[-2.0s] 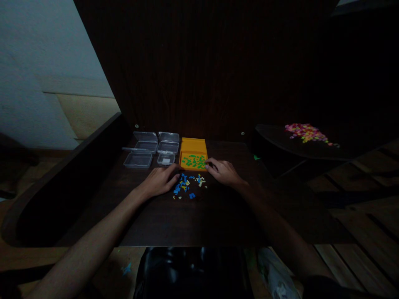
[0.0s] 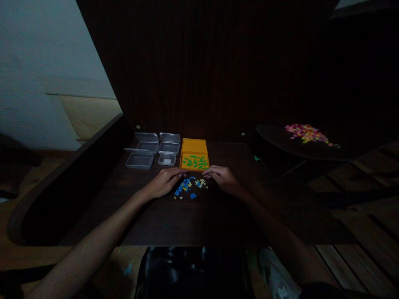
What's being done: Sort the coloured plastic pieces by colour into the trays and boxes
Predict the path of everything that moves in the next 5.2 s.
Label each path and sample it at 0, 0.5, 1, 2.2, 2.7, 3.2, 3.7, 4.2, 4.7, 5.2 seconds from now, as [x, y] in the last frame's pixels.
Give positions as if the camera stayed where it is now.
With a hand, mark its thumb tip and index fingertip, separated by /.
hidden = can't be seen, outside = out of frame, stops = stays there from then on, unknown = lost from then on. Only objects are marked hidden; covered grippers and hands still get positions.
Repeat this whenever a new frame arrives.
orange hinged box with green pieces: [195, 156] [195, 156] [195, 156] [195, 156] [195, 156] [200, 158] [210, 157] [217, 158] stops
small clear hinged box with white labels: [167, 159] [167, 159] [167, 159] [167, 159] [167, 159] [166, 159] [167, 159] [171, 161] [177, 162] [178, 163]
left hand: [182, 175]/[189, 173] [184, 179]/[191, 175] [182, 183]/[190, 178] [184, 186]/[191, 181] [185, 182]/[189, 178] [168, 163]/[167, 160] [165, 166]/[166, 164] [171, 166]/[170, 167] [177, 168]/[175, 171] [179, 169]/[176, 159]
right hand: [211, 173]/[202, 177] [203, 182]/[199, 183] [202, 185]/[200, 185] [203, 181]/[199, 184] [206, 171]/[204, 171] [212, 171]/[213, 171] [223, 171]/[224, 172] [231, 170]/[230, 171] [204, 178]/[201, 180] [203, 182]/[197, 183]

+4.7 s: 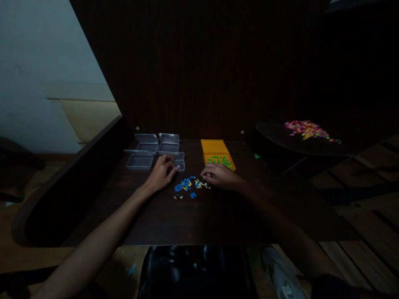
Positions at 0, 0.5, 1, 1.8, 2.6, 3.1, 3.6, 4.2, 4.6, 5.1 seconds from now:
small clear hinged box with white labels: [176, 162] [178, 163] [179, 162] [179, 163] [186, 163] [186, 162] [184, 162] [183, 160] [182, 158] [180, 155]
left hand: [177, 168]/[175, 171] [179, 169]/[176, 159] [180, 171]/[174, 156] [179, 173]/[176, 156] [185, 173]/[184, 155] [183, 173]/[182, 154] [183, 173]/[181, 154] [181, 171]/[179, 153] [180, 169]/[177, 150] [181, 169]/[174, 147]
right hand: [204, 177]/[201, 179] [203, 181]/[197, 183] [202, 184]/[196, 183] [200, 180]/[202, 181] [197, 171]/[195, 170] [203, 172]/[198, 174] [202, 182]/[198, 185] [204, 182]/[198, 185] [202, 183]/[198, 185] [201, 186]/[198, 186]

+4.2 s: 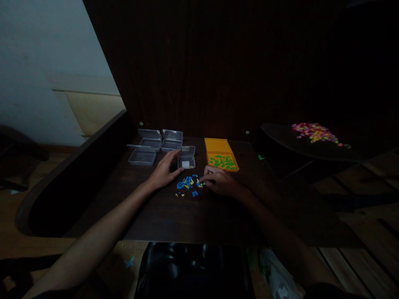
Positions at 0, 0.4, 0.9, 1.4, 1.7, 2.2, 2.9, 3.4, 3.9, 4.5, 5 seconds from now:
small clear hinged box with white labels: [186, 158] [185, 155] [183, 152] [181, 151] [182, 151] [188, 156] [192, 157] [184, 152] [185, 153] [187, 155] [187, 156]
left hand: [183, 168]/[182, 151] [182, 167]/[181, 147] [183, 167]/[177, 144] [181, 164]/[172, 141] [182, 164]/[174, 141] [186, 170]/[181, 145] [190, 173]/[185, 147] [185, 167]/[178, 142] [186, 168]/[178, 142] [188, 170]/[180, 144] [188, 171]/[181, 144]
right hand: [206, 181]/[199, 183] [204, 182]/[200, 183] [203, 185]/[199, 184] [204, 186]/[202, 187] [204, 186]/[203, 187] [204, 180]/[203, 182] [204, 169]/[198, 169] [195, 184]/[193, 185] [198, 184]/[195, 184] stops

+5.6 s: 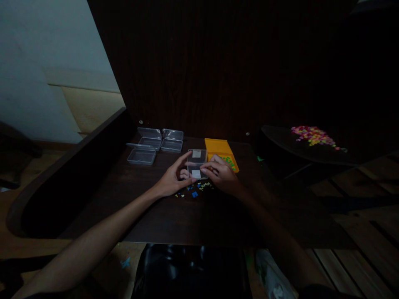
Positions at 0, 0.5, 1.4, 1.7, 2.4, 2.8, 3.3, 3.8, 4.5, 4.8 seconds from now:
small clear hinged box with white labels: [197, 164] [195, 163] [182, 151] [184, 153] [200, 169] [196, 165] [181, 150] [182, 152] [191, 160] [194, 165]
left hand: [196, 182]/[192, 152] [195, 178]/[189, 150] [184, 165]/[175, 140] [186, 167]/[176, 142] [200, 186]/[196, 157] [195, 181]/[190, 152] [183, 165]/[173, 140] [184, 166]/[175, 142] [191, 176]/[185, 149] [193, 180]/[190, 152]
right hand: [203, 169]/[200, 170] [206, 165]/[202, 165] [195, 186]/[192, 187] [194, 187]/[193, 188] [199, 176]/[197, 176] [202, 172]/[198, 173] [186, 188]/[185, 188] [189, 185]/[189, 186] [197, 169]/[195, 169] [197, 172]/[193, 172]

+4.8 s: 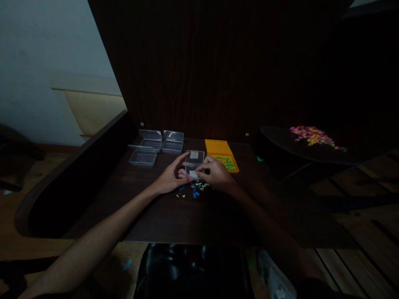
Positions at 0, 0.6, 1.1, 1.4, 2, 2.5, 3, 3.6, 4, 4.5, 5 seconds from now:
small clear hinged box with white labels: [195, 165] [188, 157] [186, 156] [186, 157] [186, 157] [197, 168] [199, 169] [199, 169] [197, 167] [179, 149] [180, 150]
left hand: [194, 180]/[191, 153] [189, 172]/[180, 147] [188, 170]/[178, 147] [188, 171]/[179, 146] [188, 171]/[179, 146] [196, 184]/[194, 156] [198, 186]/[195, 158] [198, 185]/[196, 158] [196, 184]/[193, 155] [183, 164]/[170, 141] [184, 165]/[172, 141]
right hand: [197, 173]/[194, 173] [195, 189]/[194, 189] [194, 188]/[194, 188] [193, 188]/[193, 188] [193, 186]/[192, 187] [197, 172]/[197, 172] [197, 175]/[196, 176] [195, 179]/[193, 182] [197, 169]/[193, 170] [190, 182]/[185, 181] [190, 185]/[187, 183]

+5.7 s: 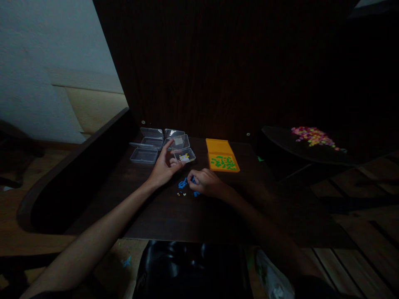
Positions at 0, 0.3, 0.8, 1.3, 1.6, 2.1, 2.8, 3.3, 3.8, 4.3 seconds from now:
small clear hinged box with white labels: [181, 149] [186, 154] [195, 162] [194, 162] [188, 155] [187, 155] [188, 155] [193, 162] [198, 166] [196, 164]
tiny pale yellow plastic piece: [178, 194] [178, 194] [178, 194] [178, 194] [178, 194] [178, 194] [177, 193] [193, 169] [193, 172] hidden
left hand: [185, 164]/[174, 140] [188, 168]/[179, 144] [193, 179]/[191, 151] [193, 178]/[190, 151] [189, 170]/[181, 146] [188, 169]/[180, 145] [189, 170]/[181, 145] [193, 177]/[188, 151] [195, 182]/[194, 155] [194, 179]/[191, 153]
right hand: [190, 184]/[188, 182] [192, 178]/[193, 177] [198, 170]/[197, 171] [199, 167]/[197, 168] [187, 186]/[185, 185] [180, 199]/[179, 197] [180, 195]/[179, 193] [195, 172]/[193, 172] [197, 173]/[193, 172] [204, 175]/[197, 171]

